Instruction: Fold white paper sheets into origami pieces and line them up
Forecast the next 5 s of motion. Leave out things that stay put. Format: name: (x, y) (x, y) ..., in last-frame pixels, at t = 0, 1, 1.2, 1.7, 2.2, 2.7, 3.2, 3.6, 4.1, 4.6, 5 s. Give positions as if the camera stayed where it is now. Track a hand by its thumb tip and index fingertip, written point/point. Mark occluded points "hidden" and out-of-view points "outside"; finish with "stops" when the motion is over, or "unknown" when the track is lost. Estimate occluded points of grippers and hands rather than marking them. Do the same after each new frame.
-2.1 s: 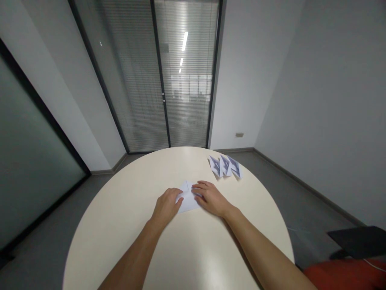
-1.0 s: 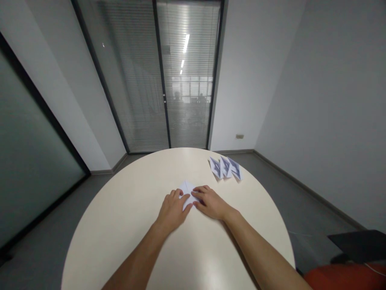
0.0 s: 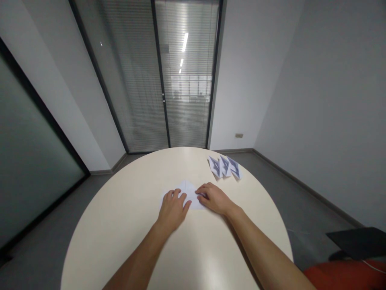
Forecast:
white folded paper sheet: (187, 197) (184, 204) (185, 201) (187, 197) (187, 192) (191, 188) (189, 185) (189, 191) (188, 197) stops
left hand: (189, 201)/(187, 198) (181, 208)/(187, 202) (182, 208)/(187, 204) (185, 209)/(188, 205) (185, 201)/(189, 201) (179, 193)/(180, 192) (176, 188)/(176, 188) (174, 188)/(174, 184) (175, 197)/(178, 189) (178, 201)/(188, 193) (183, 201)/(191, 198)
right hand: (199, 197)/(195, 195) (203, 199)/(193, 196) (199, 202)/(195, 201) (197, 204)/(197, 200) (200, 195)/(196, 195) (202, 188)/(201, 190) (205, 184)/(203, 176) (206, 182)/(205, 173) (207, 189)/(201, 182) (193, 201)/(188, 191) (198, 197)/(193, 189)

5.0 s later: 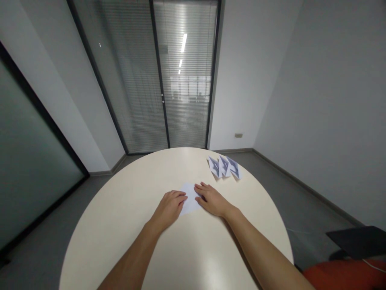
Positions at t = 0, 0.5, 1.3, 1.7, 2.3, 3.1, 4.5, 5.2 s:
left hand: (182, 202)/(190, 199) (175, 197)/(176, 191) (172, 197)/(170, 196) (172, 197)/(174, 194) (173, 197)/(174, 201) (179, 201)/(175, 202) (179, 200)/(181, 201) (185, 206)/(182, 200)
right hand: (197, 198)/(192, 190) (202, 193)/(198, 187) (205, 192)/(204, 187) (205, 192)/(206, 188) (209, 191)/(208, 187) (209, 191)/(208, 187) (209, 191)/(206, 192) (209, 191)/(202, 187)

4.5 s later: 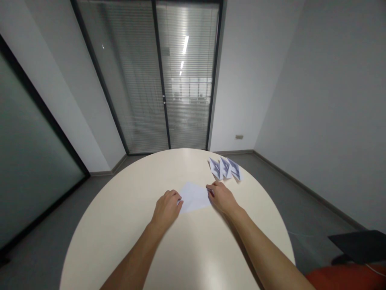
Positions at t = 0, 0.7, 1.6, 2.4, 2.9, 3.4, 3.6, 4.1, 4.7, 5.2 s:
white folded paper sheet: (192, 197) (191, 195) (191, 196) (191, 194) (192, 194) (192, 194) (193, 192) (192, 191) stops
left hand: (180, 201)/(182, 201) (187, 207)/(183, 201) (184, 208)/(185, 199) (184, 203)/(185, 197) (184, 209)/(184, 197) (183, 206)/(183, 198) (182, 204)/(182, 198) (176, 198)/(179, 192) (175, 199)/(180, 191) (180, 198)/(186, 196)
right hand: (211, 192)/(208, 193) (210, 192)/(203, 187) (203, 208)/(200, 199) (202, 206)/(199, 192) (204, 204)/(202, 189) (205, 204)/(203, 190) (208, 198)/(204, 189) (209, 192)/(206, 182) (210, 191)/(207, 183) (191, 209)/(187, 193)

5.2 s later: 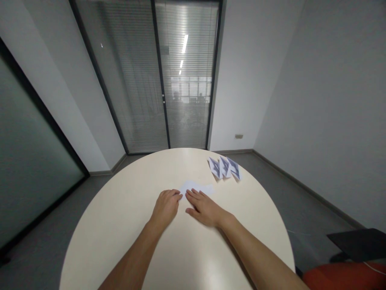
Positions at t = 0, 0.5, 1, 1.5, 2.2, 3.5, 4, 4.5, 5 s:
white folded paper sheet: (191, 190) (189, 191) (185, 200) (189, 204) (185, 200) (189, 197) (188, 193) stops
left hand: (178, 199)/(184, 197) (182, 201)/(182, 196) (184, 204)/(179, 195) (186, 210)/(188, 198) (187, 210)/(188, 203) (180, 200)/(182, 200) (177, 197)/(178, 191) (173, 199)/(172, 191) (172, 199)/(170, 193)
right hand: (188, 211)/(185, 195) (199, 200)/(196, 197) (196, 206)/(190, 200) (197, 202)/(193, 192) (196, 207)/(189, 200) (198, 194)/(196, 196) (200, 194)/(198, 185) (205, 193)/(203, 182) (204, 193)/(203, 192)

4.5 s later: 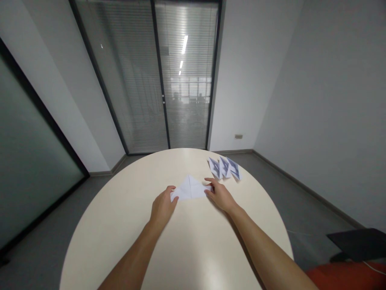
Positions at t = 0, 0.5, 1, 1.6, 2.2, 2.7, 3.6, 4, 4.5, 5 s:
left hand: (175, 197)/(174, 189) (174, 197)/(172, 191) (175, 197)/(172, 194) (175, 197)/(175, 196) (177, 199)/(176, 198) (178, 197)/(176, 201) (177, 196)/(175, 199) (175, 194)/(176, 197) (180, 196)/(181, 190) (182, 193)/(181, 189)
right hand: (207, 191)/(205, 180) (207, 191)/(206, 190) (208, 191)/(206, 192) (205, 195)/(206, 195) (205, 194)/(205, 193) (205, 192)/(207, 195) (209, 190)/(204, 188) (211, 187)/(204, 183) (208, 184)/(201, 181) (201, 192)/(192, 190)

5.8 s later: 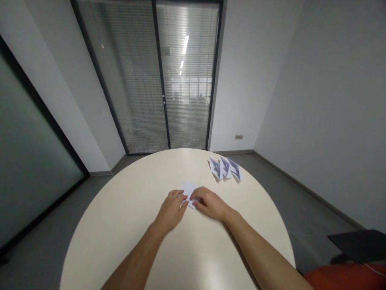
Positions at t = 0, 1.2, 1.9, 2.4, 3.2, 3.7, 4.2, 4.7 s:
white folded paper sheet: (189, 195) (193, 204) (191, 203) (191, 203) (191, 202) (191, 202) (192, 205) (193, 206)
left hand: (187, 201)/(188, 197) (190, 209)/(193, 203) (187, 209)/(188, 196) (183, 204)/(188, 200) (188, 206)/(191, 206) (185, 200)/(188, 202) (183, 199)/(186, 196) (181, 200)/(185, 193)
right hand: (195, 203)/(190, 201) (197, 200)/(190, 193) (197, 209)/(192, 193) (198, 202)/(193, 197) (195, 204)/(197, 208) (196, 199)/(196, 203) (198, 196)/(191, 191) (200, 198)/(191, 195)

